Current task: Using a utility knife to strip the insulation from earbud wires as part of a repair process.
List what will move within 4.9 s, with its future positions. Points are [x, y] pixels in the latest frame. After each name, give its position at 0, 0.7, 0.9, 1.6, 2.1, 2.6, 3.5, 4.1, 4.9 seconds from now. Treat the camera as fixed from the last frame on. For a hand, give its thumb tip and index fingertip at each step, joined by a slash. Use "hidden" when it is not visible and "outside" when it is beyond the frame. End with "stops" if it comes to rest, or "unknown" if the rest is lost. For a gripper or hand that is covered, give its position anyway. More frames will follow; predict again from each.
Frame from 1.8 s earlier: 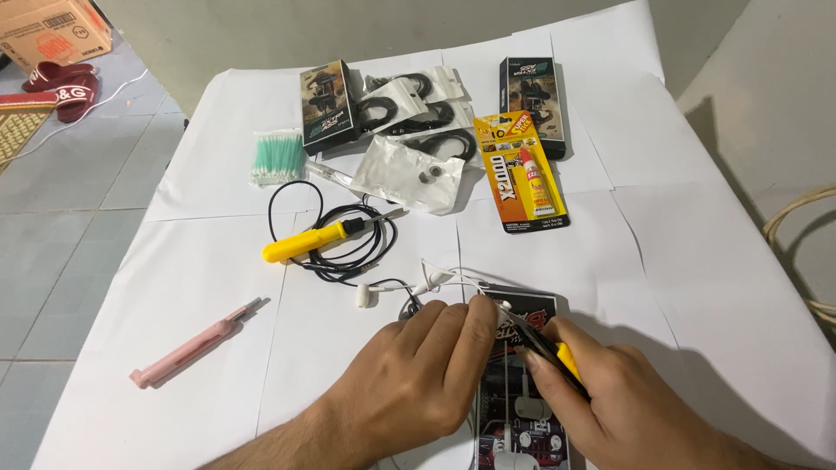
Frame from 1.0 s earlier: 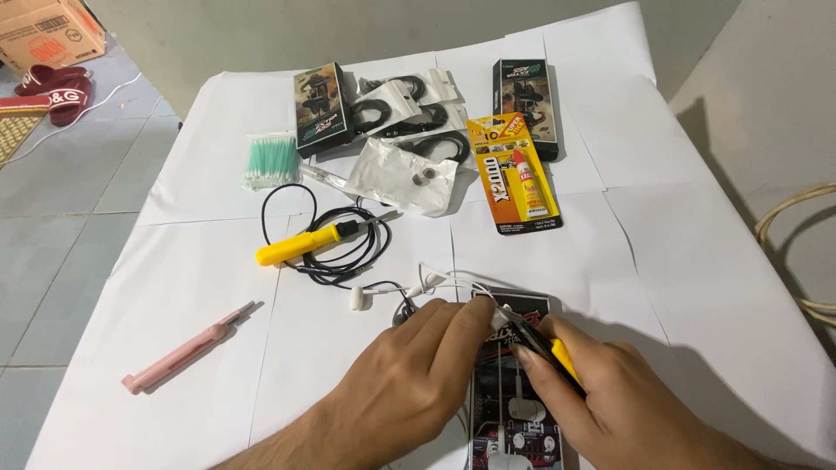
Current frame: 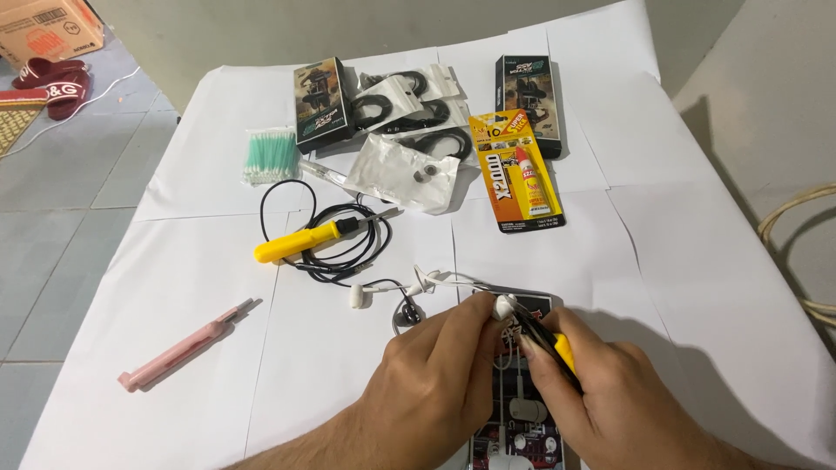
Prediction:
yellow and black utility knife: [551, 349] [556, 348] [557, 347] [557, 343] [556, 350] [557, 353] [555, 348] [590, 342] [578, 335]
white wired earbuds: [504, 307] [506, 309] [507, 305] [501, 299] [499, 303] [504, 313] [501, 306] [514, 338] [510, 326]
left hand: [494, 326]/[491, 300] [503, 328]/[511, 325] [505, 325]/[523, 324] [502, 311]/[517, 335] [494, 326]/[502, 315] [492, 334]/[496, 309] [470, 318]/[481, 301] [497, 341]/[504, 323] [502, 338]/[496, 319]
right hand: [529, 356]/[529, 347] [539, 354]/[539, 345] [539, 353]/[539, 343] [542, 351]/[545, 341] [533, 357]/[538, 344] [533, 361]/[541, 352] [530, 349]/[543, 366] [527, 357]/[528, 333] [520, 342]/[518, 323]

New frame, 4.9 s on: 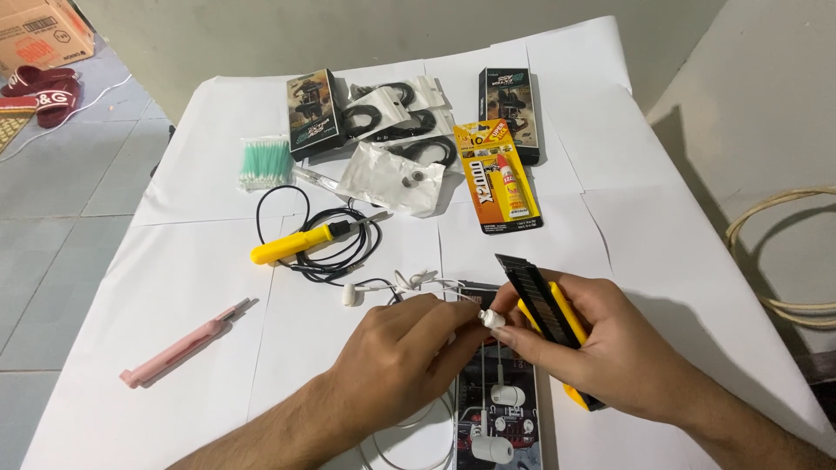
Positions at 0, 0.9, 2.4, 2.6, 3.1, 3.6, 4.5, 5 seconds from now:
yellow and black utility knife: [554, 326] [523, 309] [451, 336] [454, 354] [456, 355] [462, 365] stops
white wired earbuds: [491, 319] [488, 307] [509, 298] [511, 315] [503, 318] [509, 329] [511, 333] [509, 337]
left hand: [483, 329]/[477, 311] [523, 322]/[502, 303] [486, 355]/[460, 357] [486, 371]/[475, 357] [484, 373]/[479, 351] [478, 388]/[472, 352] [480, 389]/[465, 349] [483, 388]/[455, 355]
right hand: [502, 334]/[499, 317] [491, 323]/[511, 306] [510, 319]/[511, 293] [521, 329]/[510, 308] [519, 332]/[503, 306] [521, 345]/[517, 322] [528, 350]/[521, 335] [527, 352]/[548, 360]

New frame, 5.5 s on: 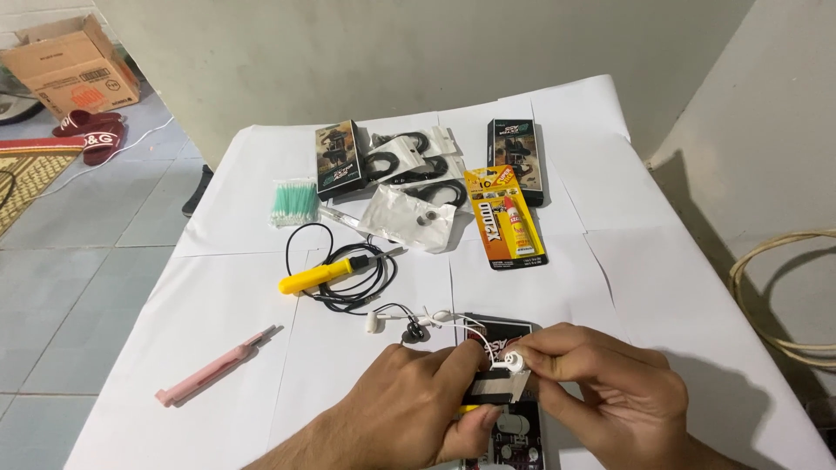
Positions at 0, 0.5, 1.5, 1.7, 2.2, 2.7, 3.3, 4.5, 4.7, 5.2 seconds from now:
yellow and black utility knife: [481, 390] [480, 398] [478, 393] [478, 393] [478, 391] [476, 392] [479, 408] [479, 426] [480, 427] [485, 434]
white wired earbuds: [515, 362] [518, 373] [523, 369] [520, 368] [517, 365] [516, 366] [519, 383] [527, 415] [531, 416] [531, 425]
left hand: [495, 411]/[467, 375] [494, 416]/[469, 380] [490, 415]/[462, 379] [488, 413]/[464, 376] [493, 410]/[465, 370] [492, 409]/[468, 370] [493, 429]/[475, 390] [490, 444]/[486, 395] [491, 446]/[475, 401] [497, 451]/[472, 412]
right hand: [534, 375]/[551, 388] [536, 386]/[542, 387] [537, 384]/[548, 388] [535, 385]/[543, 389] [536, 379]/[557, 392] [529, 378]/[551, 388] [529, 398]/[514, 360] [541, 427]/[521, 393] [543, 429]/[519, 393] [538, 442]/[521, 408]

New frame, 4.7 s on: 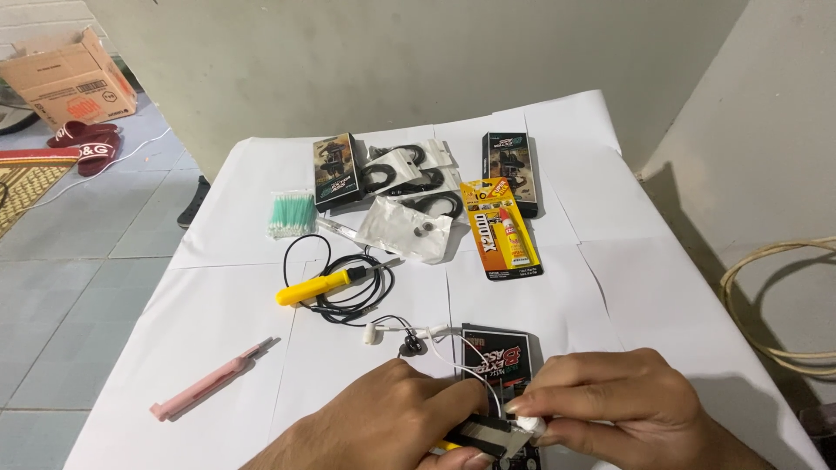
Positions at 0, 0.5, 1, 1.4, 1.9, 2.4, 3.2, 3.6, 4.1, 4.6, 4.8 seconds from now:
white wired earbuds: [529, 424] [529, 433] [530, 430] [527, 427] [516, 415] [508, 402] [511, 414] [519, 426] [525, 437] [516, 425] [512, 420]
left hand: [489, 455]/[473, 411] [496, 460]/[470, 422] [490, 462]/[468, 418] [491, 456]/[460, 422] [488, 446]/[455, 410] [488, 438]/[441, 410] [483, 446]/[444, 413] [484, 457]/[454, 417] [483, 463]/[454, 425] [484, 454]/[452, 414] [483, 452]/[447, 410]
right hand: [541, 437]/[517, 401] [536, 450]/[519, 416] [543, 445]/[526, 417] [536, 442]/[530, 423] [524, 433]/[527, 420] [512, 417]/[519, 410] [521, 426]/[517, 413] [528, 446]/[527, 427] [537, 459]/[531, 432] [527, 442]/[536, 431] [521, 432]/[527, 426]

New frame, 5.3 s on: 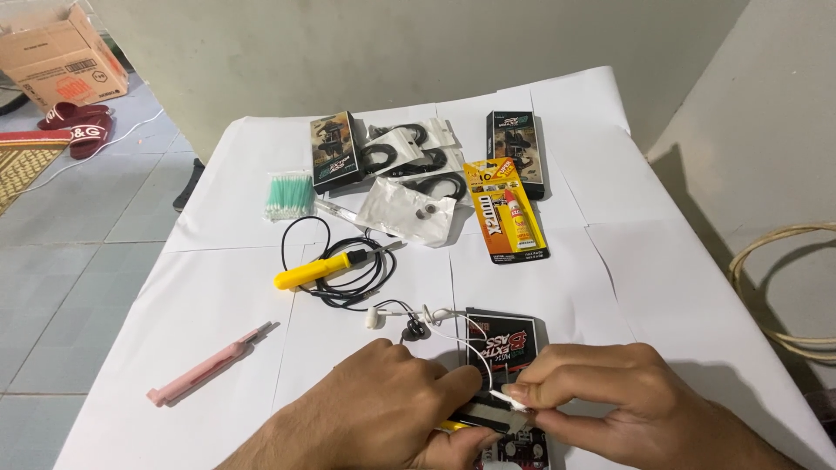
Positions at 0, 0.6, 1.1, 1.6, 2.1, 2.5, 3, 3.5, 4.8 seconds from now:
white wired earbuds: [513, 402] [520, 404] [525, 411] [527, 403] [525, 394] [523, 386] [524, 395] [528, 413] [524, 411]
left hand: [492, 437]/[446, 402] [495, 441]/[464, 398] [494, 444]/[473, 402] [490, 442]/[463, 397] [485, 431]/[461, 388] [480, 421]/[449, 386] [479, 427]/[461, 390] [487, 437]/[455, 403] [487, 436]/[457, 398]
right hand: [528, 418]/[522, 404] [532, 413]/[523, 401] [525, 431]/[504, 395] [532, 413]/[510, 382] [526, 417]/[506, 381] [535, 399]/[503, 373] [532, 414]/[498, 378] [533, 428]/[499, 390] [530, 429]/[495, 389]

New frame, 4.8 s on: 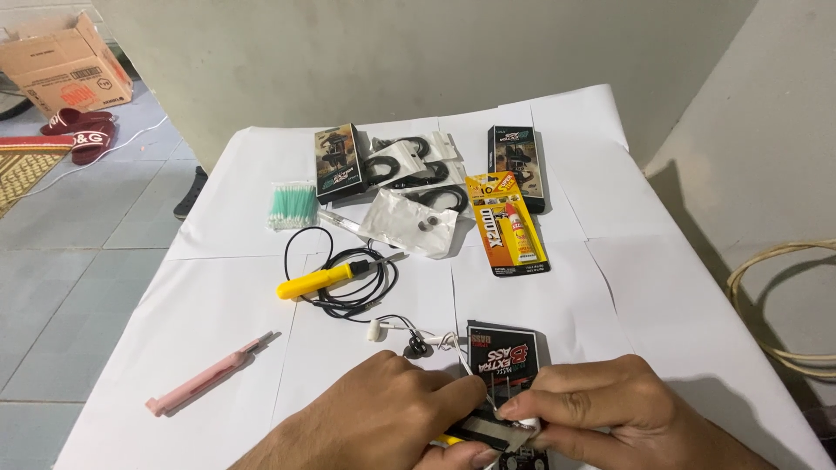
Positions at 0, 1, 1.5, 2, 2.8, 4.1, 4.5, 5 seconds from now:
yellow and black utility knife: [481, 431] [473, 441] [471, 443] [470, 440] [467, 445] [468, 443] [465, 449] [463, 449]
white wired earbuds: [528, 423] [521, 433] [527, 439] [527, 435] [530, 442] [519, 440] [528, 450] [527, 452]
left hand: [491, 448]/[460, 409] [492, 461]/[463, 413] [487, 462]/[466, 414] [487, 460]/[461, 409] [485, 463]/[460, 413] [487, 463]/[451, 415] [485, 469]/[460, 421] [484, 469]/[456, 421]
right hand: [533, 441]/[499, 401] [532, 438]/[496, 409] [538, 447]/[506, 419] [535, 447]/[500, 418] [533, 457]/[499, 421] [529, 449]/[496, 415] [534, 469]/[502, 430] [531, 467]/[503, 428]

